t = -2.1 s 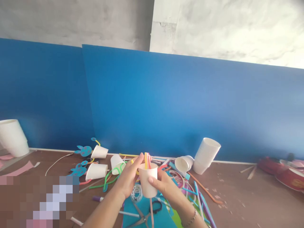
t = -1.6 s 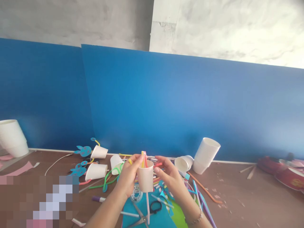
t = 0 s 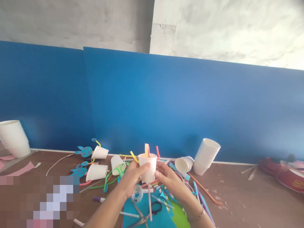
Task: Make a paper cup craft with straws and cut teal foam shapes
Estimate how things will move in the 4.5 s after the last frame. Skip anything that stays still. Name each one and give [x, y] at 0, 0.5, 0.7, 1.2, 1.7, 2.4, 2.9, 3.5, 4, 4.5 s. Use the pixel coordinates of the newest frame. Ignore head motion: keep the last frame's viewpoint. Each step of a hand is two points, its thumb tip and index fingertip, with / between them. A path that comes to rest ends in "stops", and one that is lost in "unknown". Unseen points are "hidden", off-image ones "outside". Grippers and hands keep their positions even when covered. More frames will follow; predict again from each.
white paper cup with yellow and red straws: [148, 168] [154, 167] [151, 171] [150, 171] [150, 173] [149, 175] [154, 180] [155, 175] [154, 172] [138, 157]
left hand: [152, 163]/[152, 156] [140, 152]/[144, 154] [141, 153]/[144, 159] [142, 154]/[147, 152] [155, 171]/[155, 163] [152, 171]/[157, 164] [159, 186]/[159, 169] [163, 186]/[159, 165] [159, 181]/[155, 161] [143, 156]/[138, 149]
right hand: [154, 171]/[150, 165] [156, 168]/[152, 157] [154, 172]/[149, 160] [151, 172]/[148, 160] [163, 160]/[162, 166] [165, 162]/[163, 169] [162, 164]/[158, 164] [162, 163]/[164, 170] [165, 159]/[163, 159] outside/[147, 208]

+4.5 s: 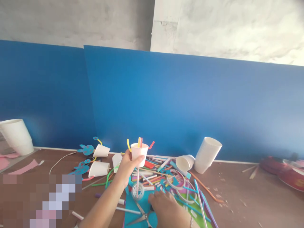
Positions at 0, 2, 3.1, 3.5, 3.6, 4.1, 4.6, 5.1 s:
white paper cup with yellow and red straws: [139, 155] [139, 155] [148, 163] [143, 153] [145, 155] [156, 163] stops
black-handled scissors: [145, 217] hidden [157, 184] [164, 190] [163, 191] [165, 178] [176, 209] outside
teal foam sheet with drawn face: [143, 211] [143, 211] [143, 211] [143, 211] [143, 211] [143, 211] [150, 225] [149, 225]
left hand: [144, 154]/[139, 148] [144, 154]/[140, 147] [151, 163]/[146, 153] [147, 157]/[138, 150] [148, 157]/[138, 151] [155, 195]/[156, 188] outside outside

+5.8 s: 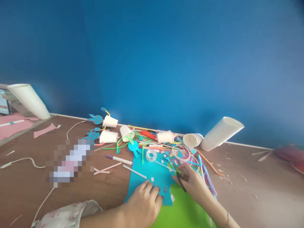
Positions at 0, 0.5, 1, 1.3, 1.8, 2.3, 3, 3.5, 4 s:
black-handled scissors: [177, 172] [177, 170] [186, 172] stops
clear tape roll: [151, 155] [151, 155] [151, 155] [151, 155] [151, 155] [151, 155] [151, 155] [151, 155] [151, 172]
white marker with purple end: [119, 160] [122, 161] [121, 173] [130, 157] [139, 143] [152, 154] [170, 170] [172, 172] [173, 172]
left hand: [158, 208]/[157, 201] [124, 158]/[127, 158] [117, 176]/[120, 171] [130, 155]/[126, 159] [140, 145]/[142, 147] [154, 158]/[156, 162] [137, 188]/[139, 180] [152, 160]/[149, 153] [147, 178]/[152, 159]
right hand: [174, 176]/[178, 172] [178, 174]/[181, 170] [157, 193]/[154, 190] [120, 226]/[121, 217] [139, 157]/[138, 150] [156, 148]/[149, 141] [172, 161]/[161, 164] [174, 160]/[167, 164] [173, 160]/[167, 163]

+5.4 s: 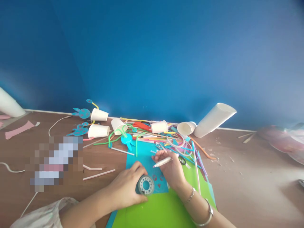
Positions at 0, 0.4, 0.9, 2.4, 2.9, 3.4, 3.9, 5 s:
clear tape roll: [146, 185] [146, 185] [146, 185] [144, 185] [139, 186] [142, 184] [141, 184] [135, 182]
white marker with purple end: [163, 162] [164, 162] [169, 174] [158, 179] [146, 178] [159, 199] [152, 202] [160, 166]
left hand: [144, 200]/[147, 179] [143, 200]/[148, 180] [145, 203]/[146, 178] [145, 202]/[145, 180] [145, 203]/[145, 180] [148, 201]/[145, 182] [143, 198]/[145, 182] [136, 197]/[139, 176]
right hand: [166, 150]/[160, 155] [166, 150]/[159, 155] [160, 169]/[160, 179] [147, 175]/[154, 183] [144, 177]/[147, 182] [149, 187]/[150, 193] [146, 186]/[147, 192] [159, 156]/[155, 166]

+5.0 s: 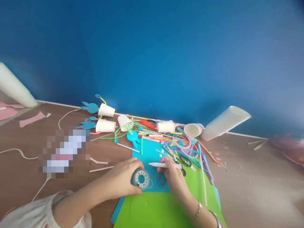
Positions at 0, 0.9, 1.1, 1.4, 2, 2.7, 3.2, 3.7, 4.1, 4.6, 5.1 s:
clear tape roll: [141, 179] [139, 183] [140, 183] [140, 184] [138, 184] [138, 185] [138, 183] [137, 184] [138, 184] [140, 183] [140, 183]
white marker with purple end: [165, 165] [163, 167] [163, 168] [161, 177] [150, 204] [144, 171] [153, 189] [146, 184] [145, 169] [165, 163] [162, 178]
left hand: [140, 194]/[144, 173] [138, 203]/[141, 176] [138, 204]/[141, 177] [140, 201]/[140, 179] [138, 193]/[138, 181] [139, 204]/[139, 177] [141, 199]/[138, 180] [140, 199]/[137, 180] [140, 204]/[138, 178] [140, 205]/[140, 177] [140, 205]/[139, 175]
right hand: [165, 156]/[160, 165] [159, 160]/[159, 169] [158, 161]/[159, 170] [154, 170]/[156, 179] [141, 188]/[142, 193] [142, 172]/[141, 178] [143, 181]/[143, 188] [142, 177]/[141, 180] [142, 171]/[141, 178] [161, 154]/[163, 165] [154, 175]/[157, 179]

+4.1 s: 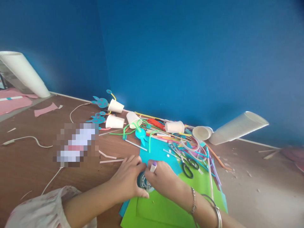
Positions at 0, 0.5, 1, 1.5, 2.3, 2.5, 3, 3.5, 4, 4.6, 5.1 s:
clear tape roll: [144, 181] [147, 181] [147, 181] [133, 164] [131, 162] hidden hidden hidden hidden hidden hidden
white marker with purple end: [153, 168] [174, 164] [172, 178] [183, 169] [178, 164] [178, 166] [163, 186] [162, 188] [161, 186] [161, 183] [163, 182]
teal foam sheet with drawn face: [157, 157] [157, 157] [157, 157] [157, 157] [159, 168] stops
left hand: [147, 201]/[146, 175] [147, 202]/[147, 174] [148, 202]/[147, 173] [133, 171]/[135, 163] [153, 200]/[160, 183] [140, 168]/[145, 168] [147, 168]/[147, 170] [146, 166]/[147, 169] [147, 163]/[148, 166] stops
right hand: [150, 170]/[149, 176] [171, 155]/[172, 166] [164, 174]/[166, 179] [178, 162]/[181, 170] [173, 155]/[167, 160] [170, 158]/[168, 165] [152, 183]/[157, 187] [152, 185]/[157, 190] [151, 182]/[156, 187] [151, 178]/[156, 183] [154, 176]/[158, 182]

